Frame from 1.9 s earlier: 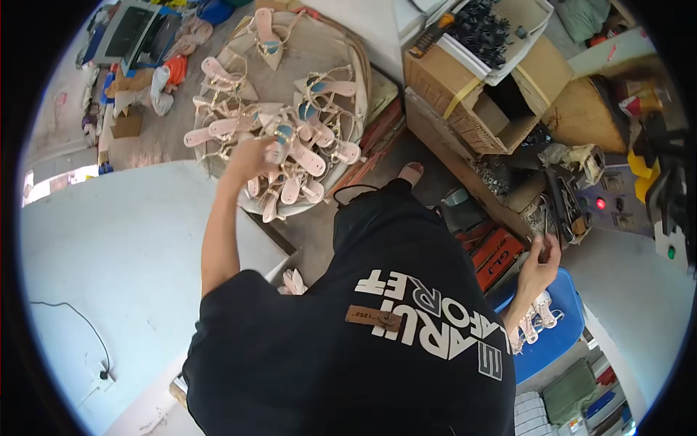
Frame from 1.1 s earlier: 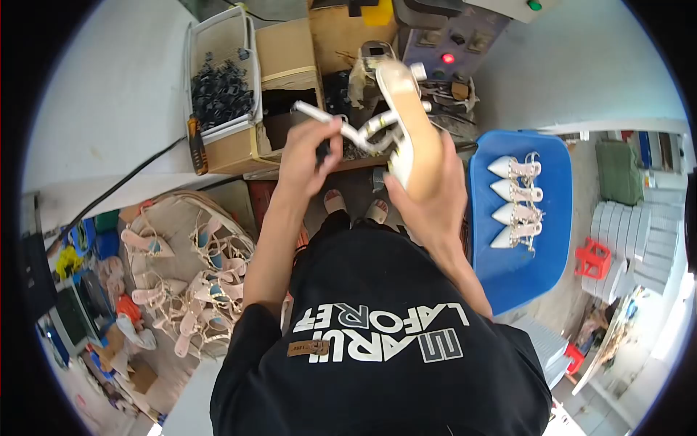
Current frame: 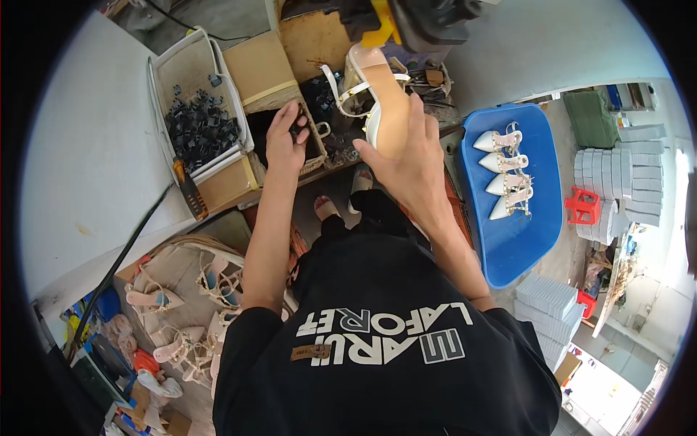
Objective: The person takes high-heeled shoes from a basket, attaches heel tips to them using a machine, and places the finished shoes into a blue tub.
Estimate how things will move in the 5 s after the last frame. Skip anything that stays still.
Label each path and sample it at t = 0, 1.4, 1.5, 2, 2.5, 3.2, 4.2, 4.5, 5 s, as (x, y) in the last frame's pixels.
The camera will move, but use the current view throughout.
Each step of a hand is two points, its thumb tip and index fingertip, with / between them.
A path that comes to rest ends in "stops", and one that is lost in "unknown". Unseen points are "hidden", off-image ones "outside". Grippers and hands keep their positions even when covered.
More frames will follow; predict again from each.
white studded high-heeled shoe: (384, 107) (429, 127) (431, 128) (434, 126) (551, 228) (512, 228) stops
white studded high-heeled shoe: hidden hidden hidden hidden hidden hidden (244, 337) (329, 330) (404, 113)
handful of black heel tips: (297, 125) (285, 134) (290, 125) (280, 127) (297, 114) (356, 60) hidden hidden (311, 140)
left hand: (291, 106)/(296, 101) (276, 110)/(278, 107) (278, 111)/(280, 106) (277, 106)/(280, 103) (297, 91)/(294, 88) (367, 63)/(358, 52) (261, 340)/(243, 334) (316, 381)/(269, 308) (288, 105)/(326, 110)
right hand: (364, 147)/(419, 96) (380, 141)/(415, 94) (381, 145)/(417, 98) (391, 147)/(416, 106) (531, 223)/(545, 218) (499, 215)/(505, 211) (432, 158)/(437, 142) (405, 324)/(344, 256) (398, 153)/(435, 108)

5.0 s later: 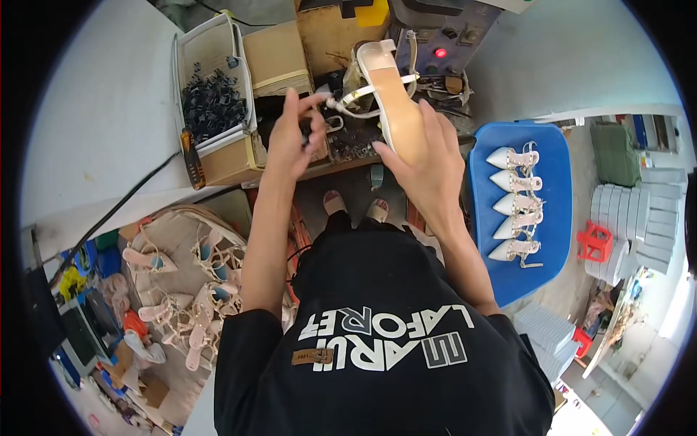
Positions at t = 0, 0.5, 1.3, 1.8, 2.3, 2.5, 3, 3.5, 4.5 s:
white studded high-heeled shoe: (396, 107) (404, 105) (397, 99) (393, 107) (398, 109) (399, 109) (366, 103) (529, 179) (517, 160)
handful of black heel tips: (307, 126) (297, 111) (289, 109) (287, 108) (288, 109) (290, 109) (286, 113) (314, 55) hidden
left hand: (287, 91)/(327, 99) (291, 95)/(300, 96) (280, 98)/(286, 90) (278, 96)/(285, 92) (280, 95)/(288, 91) (282, 95)/(290, 91) (277, 98)/(285, 93) (336, 43)/(333, 43) (236, 288)/(218, 276)
right hand: (387, 147)/(429, 104) (374, 135)/(409, 92) (374, 138)/(410, 91) (372, 140)/(412, 90) (373, 137)/(411, 90) (374, 135)/(416, 91) (389, 142)/(420, 102) (541, 173)/(551, 171) (503, 173)/(512, 170)

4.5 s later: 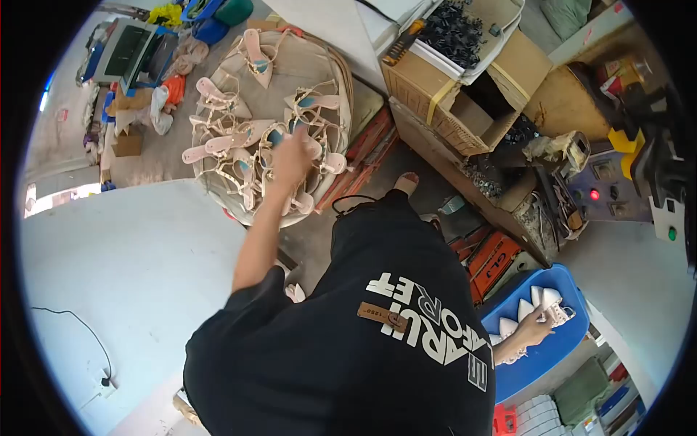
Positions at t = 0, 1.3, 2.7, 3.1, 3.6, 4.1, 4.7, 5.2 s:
white studded high-heeled shoe: (292, 144) (558, 192) (558, 189) (575, 222) (574, 219) (574, 214) (506, 350) (539, 322)
handful of black heel tips: hidden hidden (495, 110) (493, 104) (498, 110) (500, 115) (498, 113) (583, 148)
left hand: (307, 150)/(305, 127) (536, 124)/(530, 139) (505, 98)/(509, 107) (502, 85)/(508, 96) (509, 93)/(513, 93) (515, 102)/(517, 102) (523, 106)/(521, 100) (591, 161)/(591, 153)
right hand: (541, 307)/(546, 312) (544, 192)/(584, 209) (541, 184)/(579, 196) (542, 188)/(583, 206) (542, 189)/(583, 202) (541, 189)/(583, 202) (518, 348)/(528, 349) (544, 305)/(549, 309)

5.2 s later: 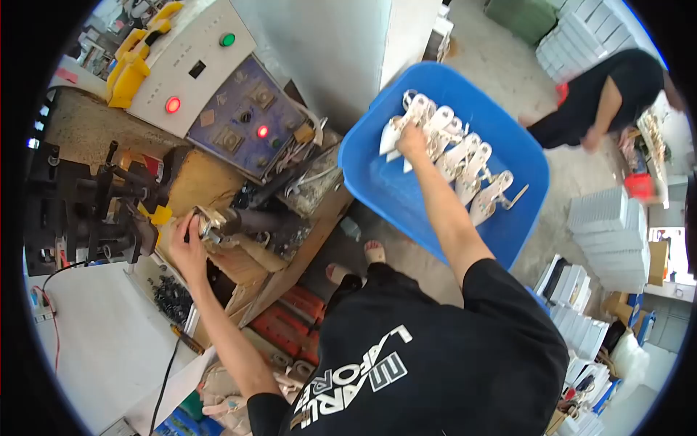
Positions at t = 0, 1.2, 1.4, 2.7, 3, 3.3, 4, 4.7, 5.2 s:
white studded high-heeled shoe: hidden (298, 431) (301, 429) (199, 265) (200, 261) (200, 261) (201, 272) (223, 268) (237, 283)
handful of black heel tips: (188, 232) hidden hidden (215, 276) (214, 267) (213, 270) (210, 273) (206, 273) hidden
left hand: (194, 218)/(191, 213) (318, 430)/(301, 422) (318, 426)/(303, 420) (205, 270)/(206, 265) (204, 262)/(209, 258) (205, 265)/(209, 260) (198, 270)/(202, 263) (194, 272)/(199, 269) unknown
right hand: (402, 140)/(407, 130) (264, 291)/(260, 276) (265, 297)/(258, 284) (225, 276)/(214, 240) (225, 275)/(216, 240) (225, 277)/(216, 238) (226, 284)/(215, 237) (238, 286)/(216, 241) unknown

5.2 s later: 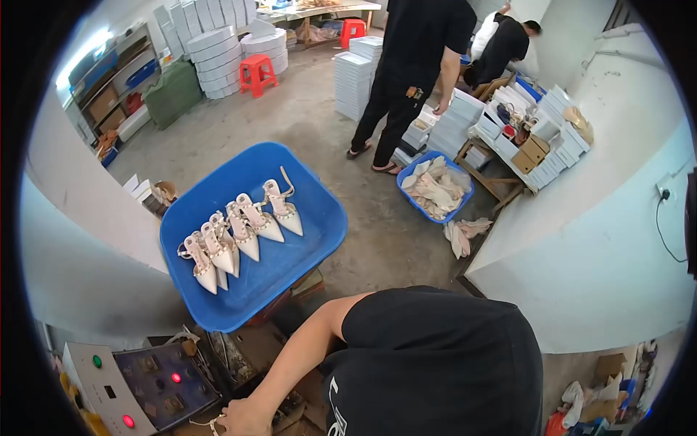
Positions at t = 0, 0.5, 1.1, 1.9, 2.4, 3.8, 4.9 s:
white studded high-heeled shoe: outside outside (239, 217) (218, 256) hidden (235, 235) (235, 235)

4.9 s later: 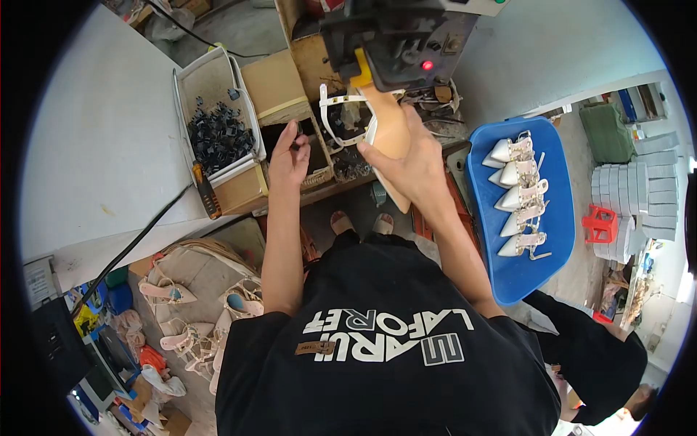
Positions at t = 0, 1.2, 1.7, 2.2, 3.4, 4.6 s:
white studded high-heeled shoe: (387, 131) (363, 134) (471, 192) (537, 239) hidden (523, 212)
white studded high-heeled shoe: hidden hidden hidden hidden (249, 336) (428, 157)

